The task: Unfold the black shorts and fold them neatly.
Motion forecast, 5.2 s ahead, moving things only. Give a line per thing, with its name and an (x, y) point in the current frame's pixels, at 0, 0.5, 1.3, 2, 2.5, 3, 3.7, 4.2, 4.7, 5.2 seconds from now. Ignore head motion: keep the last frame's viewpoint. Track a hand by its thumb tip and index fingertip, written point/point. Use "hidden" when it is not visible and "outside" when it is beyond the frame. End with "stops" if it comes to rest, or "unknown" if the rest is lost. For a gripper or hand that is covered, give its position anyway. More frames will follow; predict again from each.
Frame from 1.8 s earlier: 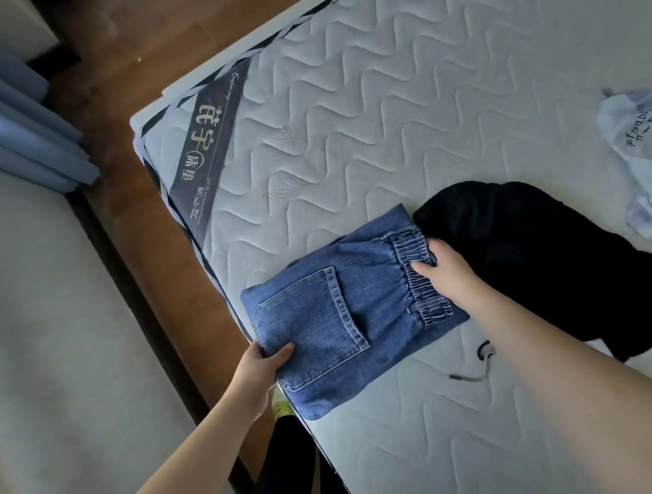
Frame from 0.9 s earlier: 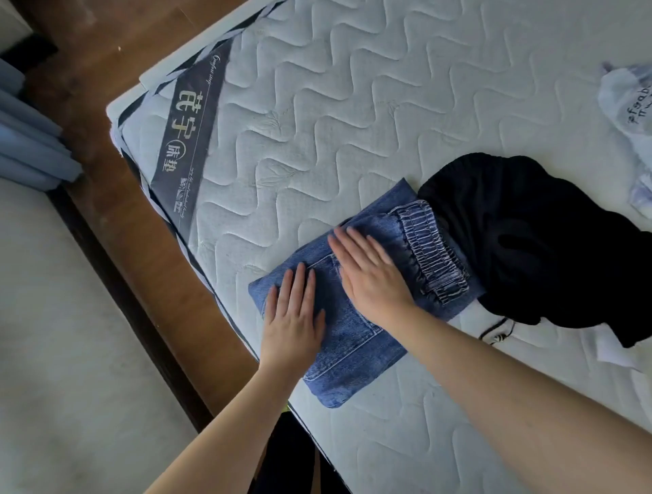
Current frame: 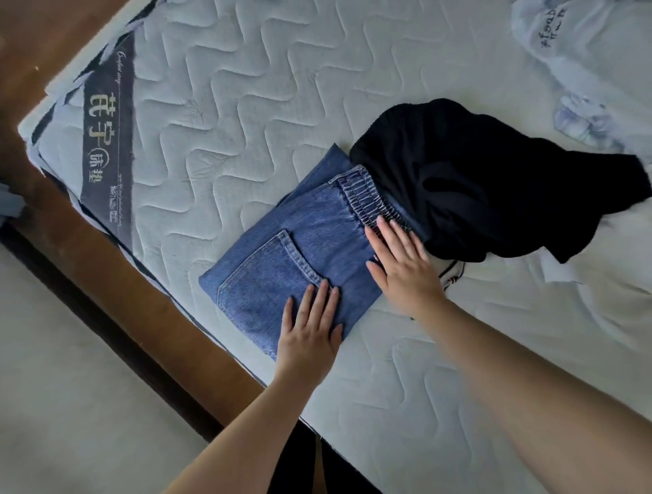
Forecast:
black shorts: (489, 183) (489, 183) (562, 196) (494, 363) outside outside hidden outside outside hidden
left hand: (339, 325)/(329, 295) (383, 258)/(388, 229) (456, 190)/(447, 207) (622, 401)/outside unknown
right hand: (371, 259)/(371, 228) (439, 226)/(480, 177) outside outside/(577, 471) unknown

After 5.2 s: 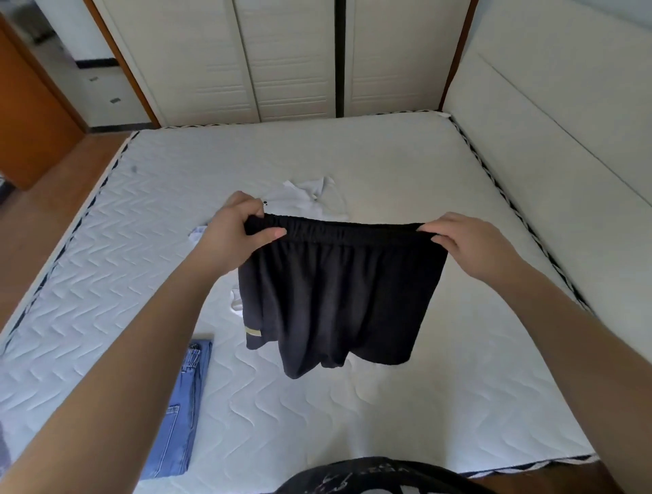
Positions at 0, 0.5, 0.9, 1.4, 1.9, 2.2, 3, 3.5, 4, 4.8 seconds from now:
black shorts: (338, 290) (337, 278) (338, 303) (353, 330) (355, 356) (357, 370) (361, 346) (365, 365) (334, 350) (311, 351)
left hand: (281, 232)/(258, 230) (301, 230)/(288, 196) (289, 261)/(316, 254) (294, 302)/(309, 296) (306, 334)/(349, 294) (317, 349)/(379, 326) (341, 313)/(325, 292) (357, 332)/(334, 313) (339, 318)/(302, 304) (321, 312)/(288, 299)
right hand: (437, 234)/(419, 230) (454, 223)/(442, 217) (449, 238)/(418, 236) (435, 250)/(403, 251) (435, 247)/(408, 241) (403, 249)/(380, 247) (354, 275)/(346, 269) (346, 310)/(338, 314) (378, 304)/(377, 292) (352, 331)/(343, 324)

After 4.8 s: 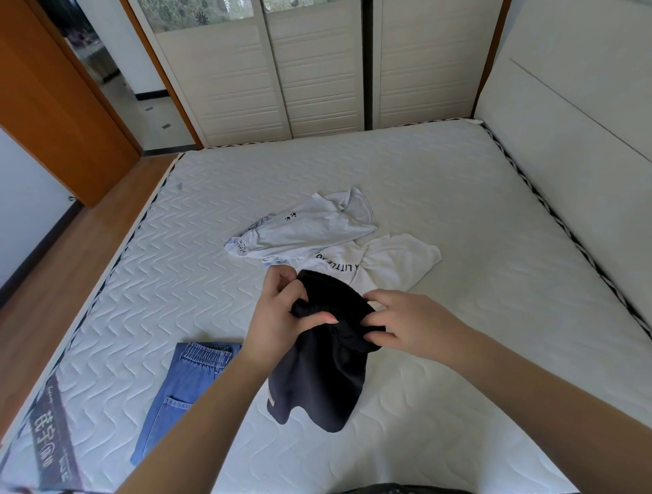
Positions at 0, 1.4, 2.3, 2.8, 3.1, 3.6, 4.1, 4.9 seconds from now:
black shorts: (324, 351) (349, 333) (338, 313) (358, 326) (384, 329) (421, 333) (421, 332) (432, 430)
left hand: (333, 314)/(303, 301) (323, 302)/(313, 291) (312, 295)/(306, 253) (371, 284)/(382, 257) (401, 294)/(402, 267) (441, 292)/(439, 268) (353, 318)/(349, 304) (330, 418)/(326, 401)
right hand: (365, 334)/(357, 327) (382, 338)/(397, 306) (367, 281)/(377, 264) (387, 285)/(397, 250) (442, 328)/(437, 324) (469, 344)/(451, 346) (497, 332)/(491, 312) (520, 376)/(516, 372)

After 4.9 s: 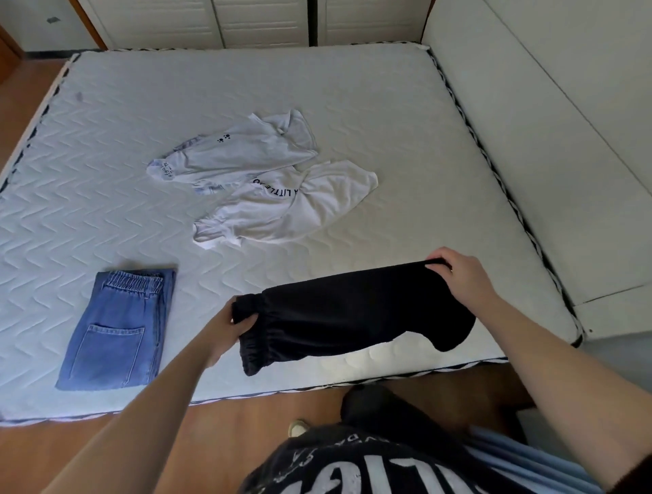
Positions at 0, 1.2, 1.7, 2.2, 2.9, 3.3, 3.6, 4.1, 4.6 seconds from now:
black shorts: (351, 314) (279, 307) (277, 307) (287, 307) (298, 298) (295, 296) (292, 302) (291, 303) (291, 295)
left hand: (260, 315)/(256, 303) (193, 328)/(184, 320) (192, 327)/(171, 323) (280, 286)/(283, 278) (292, 257)/(290, 254) (300, 250)/(301, 253) (309, 275)/(303, 280) (301, 258)/(295, 252) (293, 246)/(292, 252)
right hand: (429, 267)/(426, 264) (288, 252)/(289, 253) (282, 256)/(287, 250) (335, 272)/(335, 264) (342, 249)/(341, 247) (336, 266)/(333, 260) (325, 274)/(326, 276) (329, 258)/(333, 258) (336, 243)/(342, 247)

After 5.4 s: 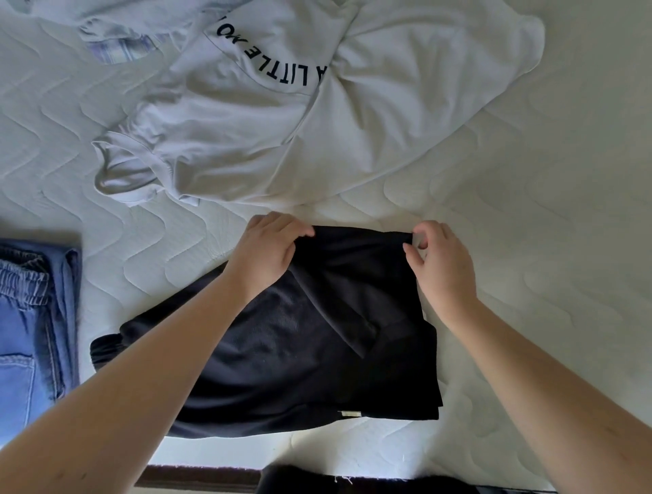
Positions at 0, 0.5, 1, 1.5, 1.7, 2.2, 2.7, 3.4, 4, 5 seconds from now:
black shorts: (290, 336) (294, 337) (310, 337) (318, 338) (318, 340) (318, 338) (313, 346) (294, 344) (291, 338) (291, 336)
left hand: (281, 241)/(305, 232) (320, 265)/(312, 251) (391, 232)/(389, 228) (399, 219)/(396, 216) (400, 222)/(409, 218) (392, 216)/(400, 216) (374, 227)/(386, 225) (314, 261)/(312, 244) (306, 247)/(301, 231) (301, 234)/(293, 229)
right hand: (409, 243)/(419, 235) (408, 256)/(406, 246) (401, 284)/(413, 288) (400, 295)/(412, 299) (418, 290)/(407, 281) (421, 291)/(430, 294) (401, 318)/(398, 313) (405, 264)/(403, 254) (384, 223)/(397, 226) (401, 222)/(411, 224)

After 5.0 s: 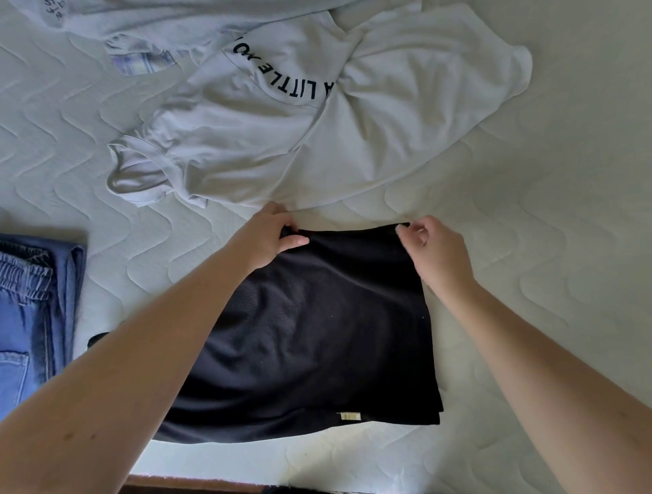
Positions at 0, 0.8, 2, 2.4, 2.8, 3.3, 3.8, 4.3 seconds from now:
black shorts: (290, 336) (287, 330) (277, 366) (270, 369) (270, 369) (270, 369) (278, 368) (322, 366)
left hand: (304, 238)/(296, 233) (302, 244)/(289, 215) (292, 355)/(311, 326) (298, 367)/(306, 342) (300, 322)/(288, 290) (302, 353)/(287, 317) (341, 359)/(339, 322) (356, 362)/(356, 326)
right hand: (400, 226)/(410, 230) (382, 225)/(399, 205) (431, 327)/(402, 308) (418, 355)/(402, 326) (340, 320)/(339, 287) (404, 319)/(427, 281) (416, 314)/(430, 317) (455, 320)/(460, 307)

